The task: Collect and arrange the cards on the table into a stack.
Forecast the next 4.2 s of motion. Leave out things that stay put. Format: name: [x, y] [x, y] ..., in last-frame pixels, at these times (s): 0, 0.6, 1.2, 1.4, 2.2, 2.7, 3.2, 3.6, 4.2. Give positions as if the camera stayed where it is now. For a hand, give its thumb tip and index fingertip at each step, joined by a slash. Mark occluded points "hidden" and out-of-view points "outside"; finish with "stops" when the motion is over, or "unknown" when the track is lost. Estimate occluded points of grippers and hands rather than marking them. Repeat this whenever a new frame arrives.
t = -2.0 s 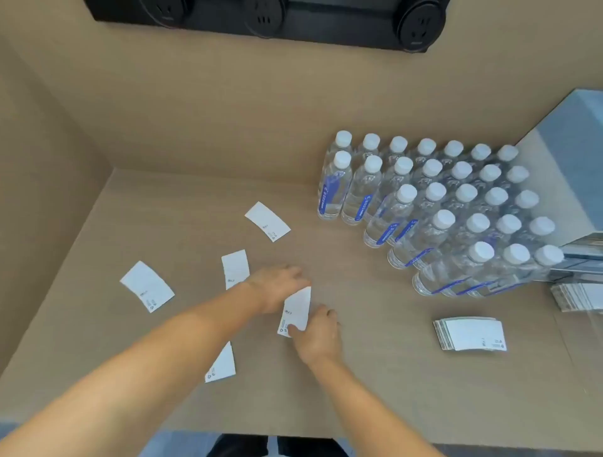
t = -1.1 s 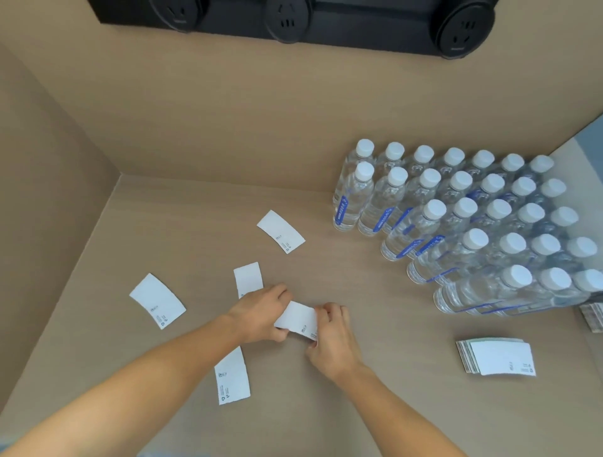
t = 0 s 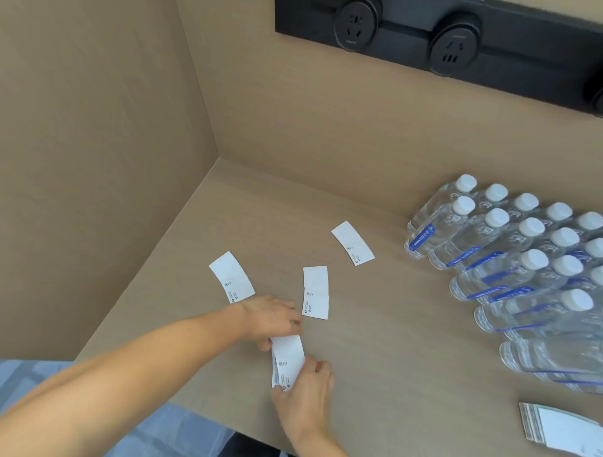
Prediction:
white card: [288, 360] [298, 361] [308, 362] stops
white card: [316, 292] [316, 292] [316, 292] [316, 292] [319, 291] [316, 299] [310, 298] [320, 318] [321, 361]
left hand: [269, 333]/[290, 324] [275, 353]/[285, 337] [292, 369]/[296, 348] [291, 369]/[296, 347] [289, 290]/[303, 285] [299, 274]/[324, 275] [293, 295]/[302, 278] [299, 323]/[305, 299] [305, 370]/[305, 338]
right hand: [281, 380]/[300, 361] [310, 383]/[317, 347] [346, 377]/[333, 350] [345, 376]/[333, 345] [325, 318]/[330, 315] [303, 312]/[324, 303] [321, 319]/[328, 302] [339, 338]/[341, 315] [346, 372]/[339, 347]

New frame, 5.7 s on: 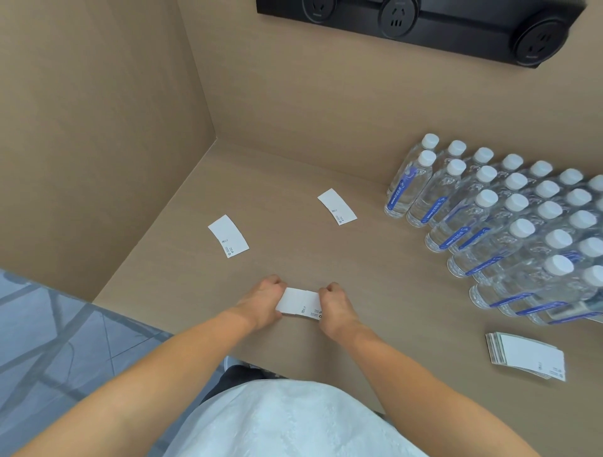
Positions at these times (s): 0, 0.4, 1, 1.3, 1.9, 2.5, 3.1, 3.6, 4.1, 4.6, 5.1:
white card: [228, 236] [228, 236] [240, 242] [237, 243] [237, 250] [282, 273] [304, 298] [303, 300] [298, 301] [298, 302] [299, 307]
left hand: [278, 308]/[283, 295] [239, 289]/[255, 276] [204, 234]/[219, 226] [201, 228]/[226, 216] [208, 238]/[218, 228] [257, 274]/[259, 261] [289, 308]/[285, 291] [285, 306]/[286, 288] [276, 308]/[284, 291] [281, 308]/[285, 295] [306, 267]/[300, 253]
right hand: [328, 315]/[323, 300] [319, 286]/[317, 278] [238, 252]/[247, 248] [226, 248]/[244, 238] [236, 259]/[245, 249] [293, 292]/[298, 277] [326, 309]/[325, 291] [327, 312]/[325, 300] [327, 314]/[322, 302] [325, 314]/[321, 297] [321, 270]/[334, 266]

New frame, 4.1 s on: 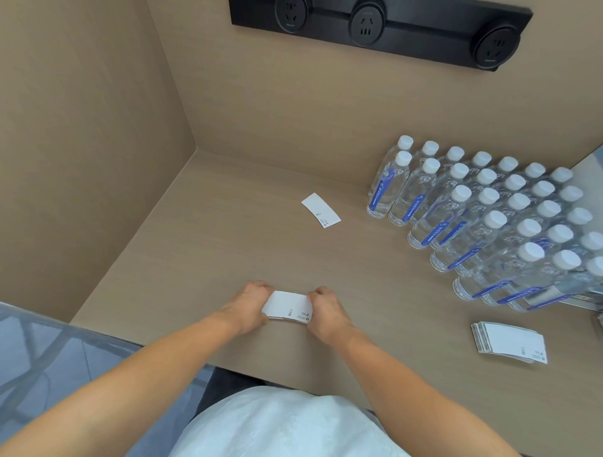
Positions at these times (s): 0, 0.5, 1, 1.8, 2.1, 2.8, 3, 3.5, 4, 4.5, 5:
white card: [321, 210] [321, 210] [321, 210] [322, 212] [319, 215] [307, 246] [300, 272] [291, 300] [292, 306] stops
left hand: [266, 314]/[273, 297] [270, 314]/[273, 300] [293, 270]/[286, 257] [300, 198]/[315, 195] [298, 200]/[311, 200] [292, 249]/[291, 235] [285, 278]/[282, 260] [274, 307]/[272, 289] [270, 314]/[273, 300] [274, 320]/[279, 296] [264, 277]/[262, 299]
right hand: [317, 316]/[311, 304] [315, 316]/[310, 300] [309, 273]/[321, 268] [320, 226]/[336, 218] [324, 227]/[332, 220] [322, 261]/[326, 250] [317, 287]/[321, 275] [312, 311]/[313, 297] [313, 315]/[310, 302] [313, 317]/[311, 303] [307, 295]/[310, 298]

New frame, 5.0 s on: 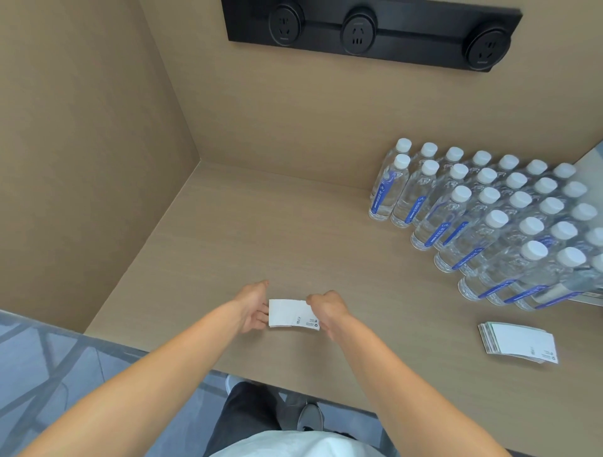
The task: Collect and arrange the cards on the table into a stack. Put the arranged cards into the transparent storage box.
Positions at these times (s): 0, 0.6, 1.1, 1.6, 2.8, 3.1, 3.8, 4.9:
white card: [294, 314] [296, 314] [295, 313] [299, 320] [530, 362] [544, 343] [528, 339] [515, 341]
left hand: [269, 283]/[267, 305] [268, 285]/[272, 314] [280, 328]/[277, 294] [280, 332]/[275, 313] [504, 366]/[497, 340] [530, 353]/[511, 327] [500, 295]/[480, 321] [494, 345]/[494, 330]
right hand: [311, 300]/[314, 303] [316, 305]/[319, 307] [314, 330]/[317, 300] [320, 335]/[321, 313] [547, 394]/[544, 367] [566, 365]/[552, 335] [569, 313]/[564, 325] [542, 356]/[528, 333]

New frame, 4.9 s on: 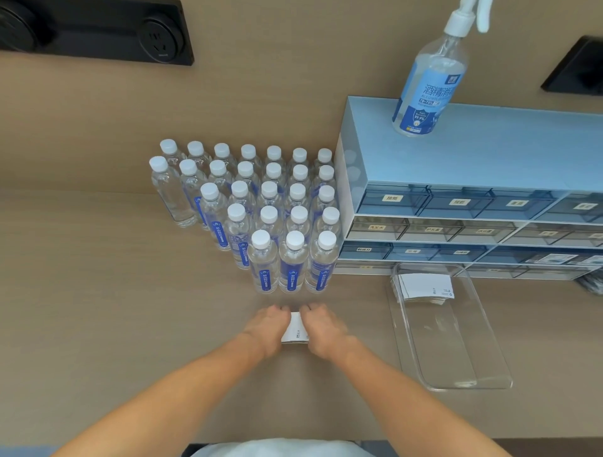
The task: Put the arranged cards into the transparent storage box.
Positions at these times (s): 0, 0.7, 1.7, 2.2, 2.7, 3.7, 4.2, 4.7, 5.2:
white card: [295, 327] [296, 345] [291, 355] [296, 353] [295, 354] [472, 312] [498, 313] [463, 331] [461, 326]
thick stack of white cards: [295, 330] [296, 346] [291, 354] [296, 351] [294, 355] [449, 306] [462, 311] [432, 330] [429, 327]
left hand: [274, 337]/[279, 320] [277, 350]/[283, 337] [269, 317]/[281, 345] [283, 377]/[277, 335] [272, 367]/[273, 343] [410, 314]/[418, 287] [440, 326]/[433, 294] [412, 347]/[402, 315] [398, 332]/[397, 311]
right hand: [314, 337]/[307, 317] [317, 354]/[309, 333] [311, 328]/[310, 344] [311, 383]/[310, 333] [320, 362]/[315, 339] [458, 343]/[465, 309] [481, 327]/[477, 303] [457, 338]/[446, 315] [454, 337]/[442, 312]

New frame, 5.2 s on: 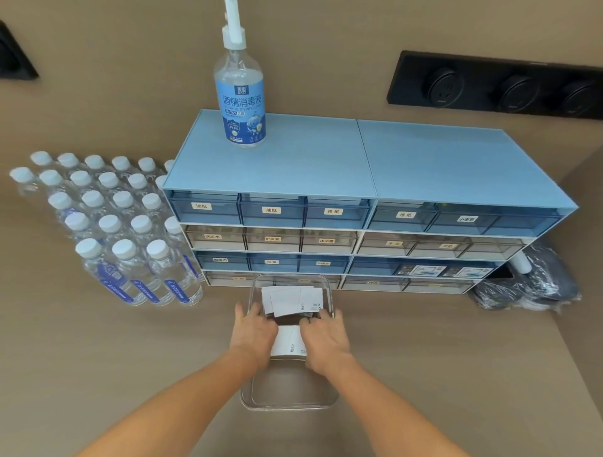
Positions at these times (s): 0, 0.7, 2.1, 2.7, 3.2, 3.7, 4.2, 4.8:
left hand: [256, 347]/[264, 325] [264, 353]/[266, 323] [267, 265]/[254, 279] [280, 282]/[260, 288] [284, 316]/[277, 290] [265, 312]/[271, 296] [262, 307]/[271, 297] [275, 361]/[281, 317]
right hand: [315, 353]/[309, 326] [305, 359]/[303, 326] [300, 280]/[305, 280] [306, 310]/[311, 284] [306, 298]/[309, 289] [291, 320]/[292, 291] [305, 304]/[303, 298] [291, 370]/[296, 314]

